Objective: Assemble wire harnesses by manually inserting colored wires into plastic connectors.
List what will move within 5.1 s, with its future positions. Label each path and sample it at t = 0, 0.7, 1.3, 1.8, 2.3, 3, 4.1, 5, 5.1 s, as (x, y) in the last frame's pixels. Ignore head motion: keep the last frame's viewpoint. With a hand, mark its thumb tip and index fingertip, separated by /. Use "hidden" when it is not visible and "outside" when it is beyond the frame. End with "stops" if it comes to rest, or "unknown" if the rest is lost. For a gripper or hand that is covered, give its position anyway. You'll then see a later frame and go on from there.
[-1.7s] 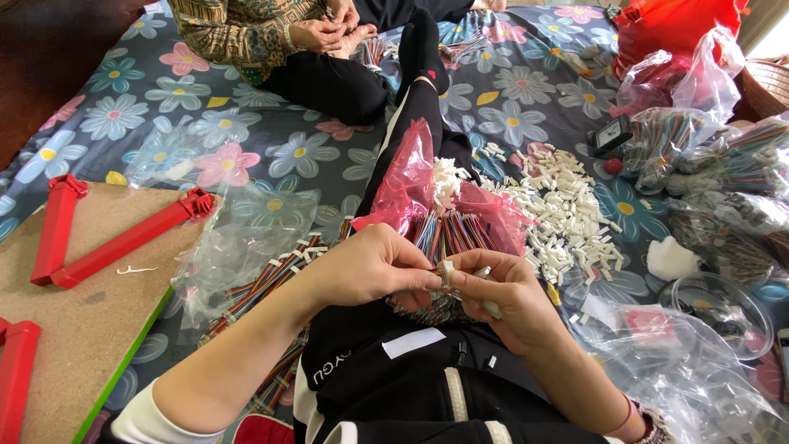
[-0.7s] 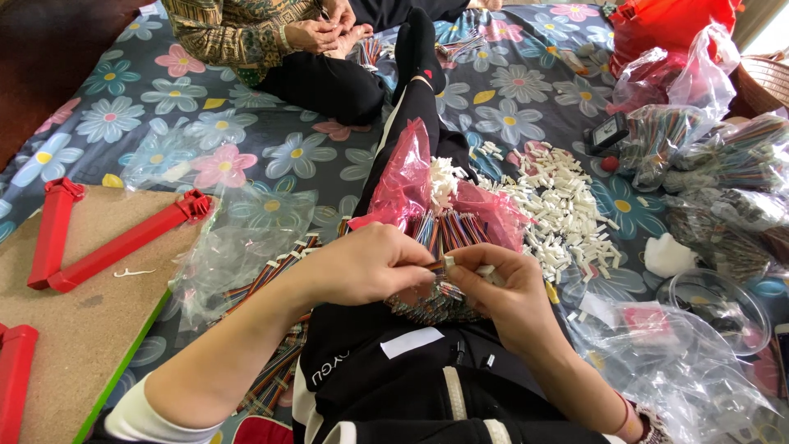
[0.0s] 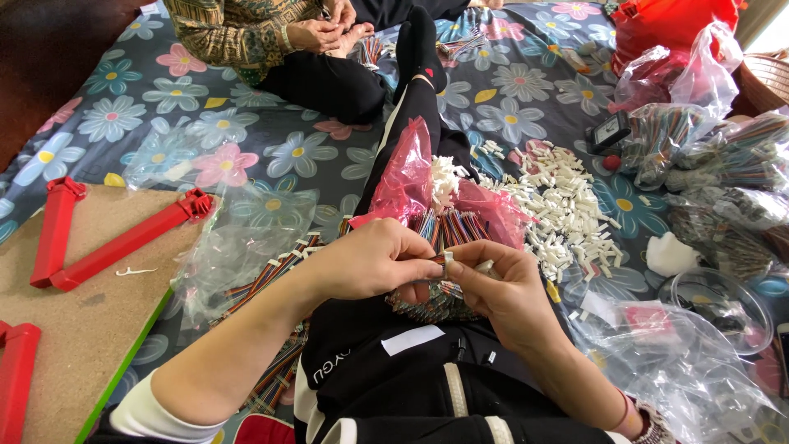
multicolored ribbon wire: (435, 261) (430, 255) (411, 271) (425, 265) (335, 253) hidden hidden hidden hidden
multicolored ribbon wire: hidden hidden hidden hidden hidden hidden (422, 225) (403, 209) (423, 219)
handful of white connectors: (485, 266) (483, 265) (480, 267) (486, 282) (490, 287) (510, 263) (492, 282) (469, 277) (470, 279)
left hand: (436, 274)/(434, 293) (434, 265)/(431, 278) (418, 251)/(416, 261) (431, 247)/(435, 246) (443, 261)/(432, 265) (351, 253)/(347, 237) (400, 230)/(415, 220) (432, 221)/(440, 213) (439, 232)/(449, 229)
right hand: (449, 266)/(447, 259) (449, 259)/(448, 255) (445, 265)/(443, 259) (451, 259)/(449, 256) (460, 254)/(452, 250) (513, 224)/(485, 216) (470, 234)/(442, 240) (436, 280)/(432, 283) (434, 279)/(432, 285)

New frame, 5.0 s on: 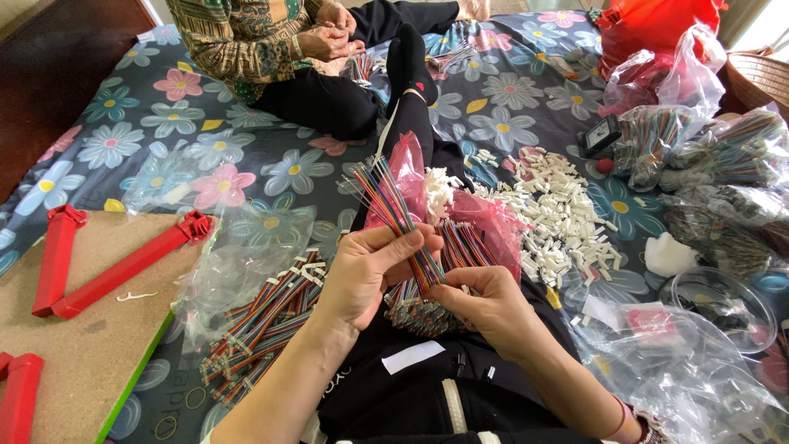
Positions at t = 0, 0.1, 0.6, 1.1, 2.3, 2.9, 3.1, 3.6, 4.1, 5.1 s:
multicolored ribbon wire: (397, 226) (417, 234) (399, 270) (407, 315) (404, 313) (400, 312) (406, 316) (409, 321) (407, 322) (390, 306)
handful of white connectors: (466, 290) (466, 291) (475, 274) (485, 251) (487, 257) (488, 258) (482, 259) (481, 256) (477, 258) (469, 279)
left hand: (425, 236)/(433, 228) (432, 248)/(442, 243) (396, 213)/(411, 210) (451, 276)/(452, 279) (444, 273)/(443, 278) (436, 265)/(437, 274) (443, 275)/(440, 284) (446, 280)/(442, 287) (443, 280)/(439, 292) (425, 262)/(433, 266)
right hand: (433, 294)/(429, 298) (431, 294)/(430, 300) (415, 330)/(423, 349) (442, 241)/(425, 253) (442, 244)/(430, 249) (446, 243)/(443, 254) (436, 243)/(427, 255) (436, 246)/(428, 257) (432, 249)/(423, 259) (467, 252)/(426, 242)

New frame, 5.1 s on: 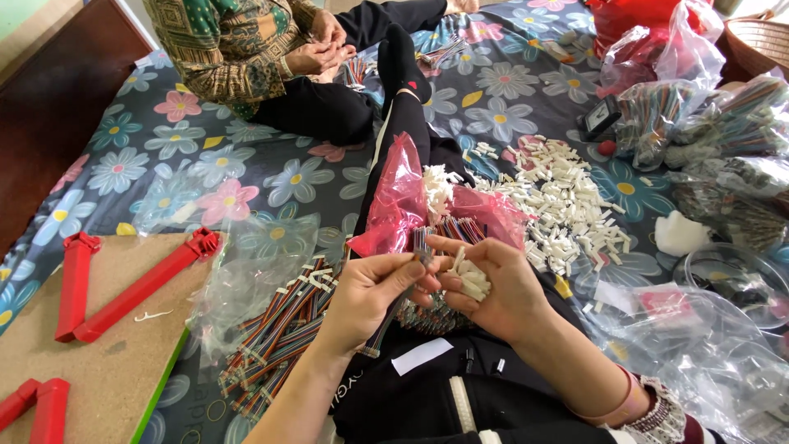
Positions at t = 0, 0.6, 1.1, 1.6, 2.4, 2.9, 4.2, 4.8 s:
multicolored ribbon wire: (392, 311) (389, 328) (372, 336) (364, 324) (360, 323) (357, 321) (354, 319) (362, 318)
small white plastic connector: hidden (429, 271) (432, 289) (437, 286) (430, 286) (432, 288) (423, 287) (427, 279)
handful of white connectors: (470, 277) (473, 297) (481, 301) (490, 306) (486, 307) (487, 307) (468, 288) (471, 283)
left hand: (423, 264)/(432, 268) (435, 296)/(441, 299) (435, 314)/(441, 315) (426, 307)/(425, 314) (421, 309)/(421, 315) (418, 309)/(421, 316) (416, 306)/(417, 308) (416, 298)/(422, 314)
right hand: (465, 250)/(425, 244) (438, 264)/(430, 259) (440, 305)/(433, 297) (449, 294)/(439, 285) (442, 293)/(430, 286) (443, 294)/(430, 284) (419, 296)/(417, 283) (426, 287)/(424, 278)

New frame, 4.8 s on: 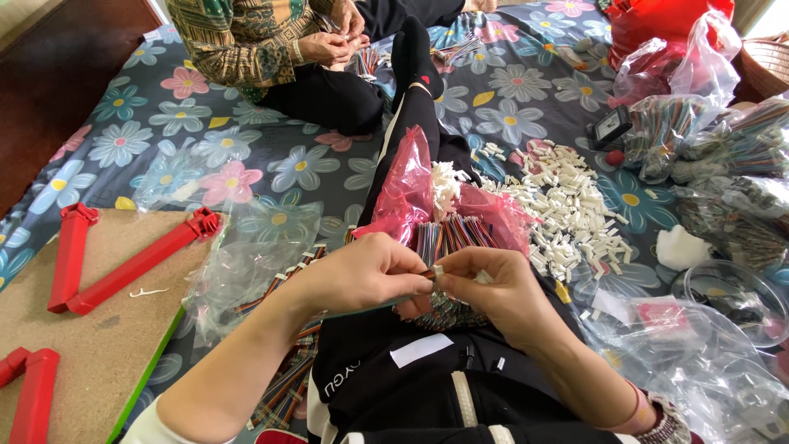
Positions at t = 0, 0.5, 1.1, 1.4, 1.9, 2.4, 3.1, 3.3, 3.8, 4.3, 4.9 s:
multicolored ribbon wire: (370, 306) (389, 297) (365, 297) (381, 295) (401, 302) (416, 271) (316, 320) (301, 324) hidden hidden hidden
multicolored ribbon wire: hidden hidden hidden hidden hidden hidden hidden hidden hidden (427, 284) (405, 275)
small white plastic connector: (438, 271) (442, 276) (439, 278) (436, 277) (438, 280) (441, 263) (399, 252) hidden hidden hidden hidden
handful of white connectors: (482, 279) (482, 284) (481, 287) (478, 285) (480, 285) (482, 274) (509, 267) (516, 265) (510, 275) (469, 301) (470, 296)
left hand: (428, 290)/(431, 306) (419, 288)/(420, 311) (418, 289)/(426, 301) (418, 270)/(419, 279) (425, 276)/(418, 290) (426, 283)/(417, 299) (387, 257)/(398, 273) (333, 269)/(330, 246) (416, 295)/(440, 281) (427, 288)/(442, 273) (393, 293)/(387, 300)
right hand: (436, 280)/(435, 270) (438, 282)/(437, 275) (436, 285)/(434, 278) (434, 285)/(435, 279) (438, 289)/(437, 284) (439, 267)/(438, 263) (456, 254)/(443, 249) (495, 222)/(478, 222) (484, 230)/(468, 234) (438, 268)/(427, 297) (450, 263)/(440, 280)

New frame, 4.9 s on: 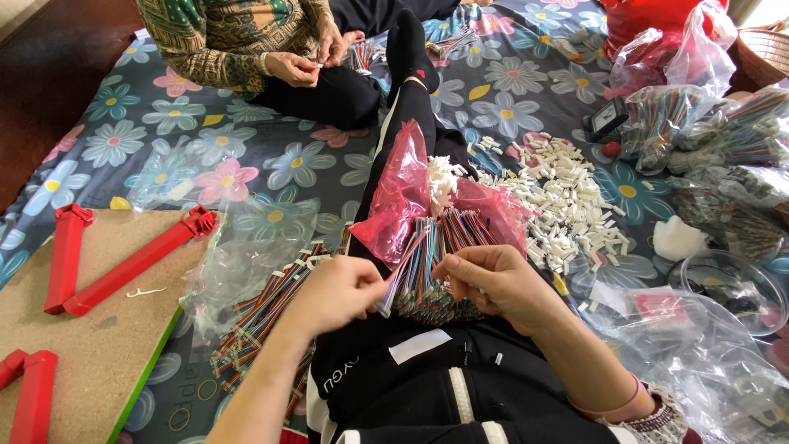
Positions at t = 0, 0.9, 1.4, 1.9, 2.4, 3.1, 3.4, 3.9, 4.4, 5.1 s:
multicolored ribbon wire: (402, 271) (414, 234) (396, 239) (399, 249) (415, 308) (403, 302) (404, 302) (389, 302) (384, 306) (362, 303)
small white plastic connector: hidden hidden hidden hidden hidden hidden hidden (452, 231) (430, 256) (441, 264)
handful of white connectors: (467, 291) (468, 283) (466, 288) hidden hidden hidden hidden (479, 259) (480, 289) (491, 293)
left hand: (390, 290)/(384, 297) (429, 258)/(441, 253) (401, 222)/(412, 214) (390, 197)/(403, 191) (455, 270)/(462, 261) (448, 257)/(452, 254) (451, 259)/(455, 257) (433, 255)/(439, 255) (439, 275)/(444, 274) (427, 286)/(432, 288)
right hand: (446, 259)/(436, 276) (426, 290)/(430, 292) (422, 300)/(427, 302) (428, 297)/(422, 299) (454, 233)/(435, 242) (454, 229)/(447, 249) (454, 233)/(447, 251) (471, 239)/(441, 220) (442, 269)/(420, 250) (452, 273)/(445, 271)

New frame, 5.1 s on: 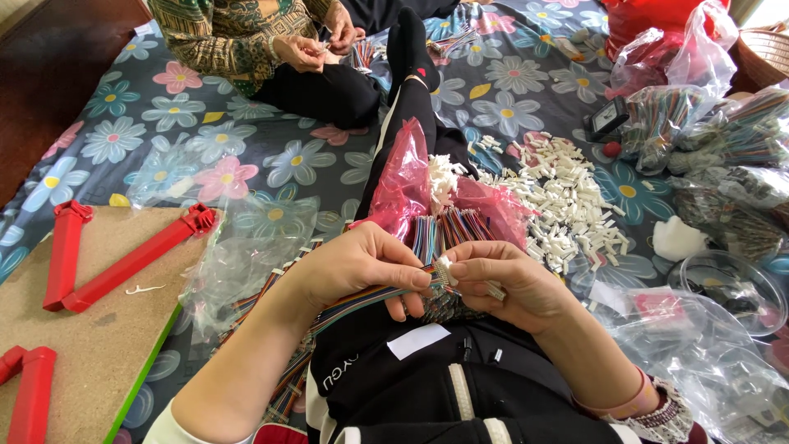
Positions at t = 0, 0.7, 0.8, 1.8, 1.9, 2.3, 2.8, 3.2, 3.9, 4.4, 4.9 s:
multicolored ribbon wire: (364, 300) (359, 298) (360, 299) (353, 309) (384, 292) (406, 279) (413, 260) (302, 294) hidden hidden hidden
small white plastic connector: (444, 261) (438, 264) (438, 263) (438, 260) (437, 263) (436, 261) (436, 251) (349, 244) hidden hidden hidden
handful of white connectors: (493, 291) (493, 293) (494, 293) (480, 266) (479, 267) (474, 267) (474, 262) (491, 263) (522, 266) (509, 271) (497, 276)
left hand: (430, 284)/(435, 286) (425, 287)/(427, 288) (426, 288)/(426, 290) (426, 279)/(435, 292) (416, 278)/(424, 297) (425, 277)/(432, 295) (428, 270)/(424, 281) (342, 252)/(350, 261) (453, 288)/(446, 285) (473, 288)/(446, 284) (430, 235)/(426, 236)
right hand: (455, 271)/(448, 268) (446, 274)/(437, 269) (445, 273)/(437, 268) (442, 268)/(440, 260) (437, 274)/(438, 265) (437, 272)/(438, 267) (438, 256)/(437, 250) (497, 206)/(483, 211) (496, 212)/(482, 224) (491, 221)/(477, 232) (471, 234)/(456, 263)

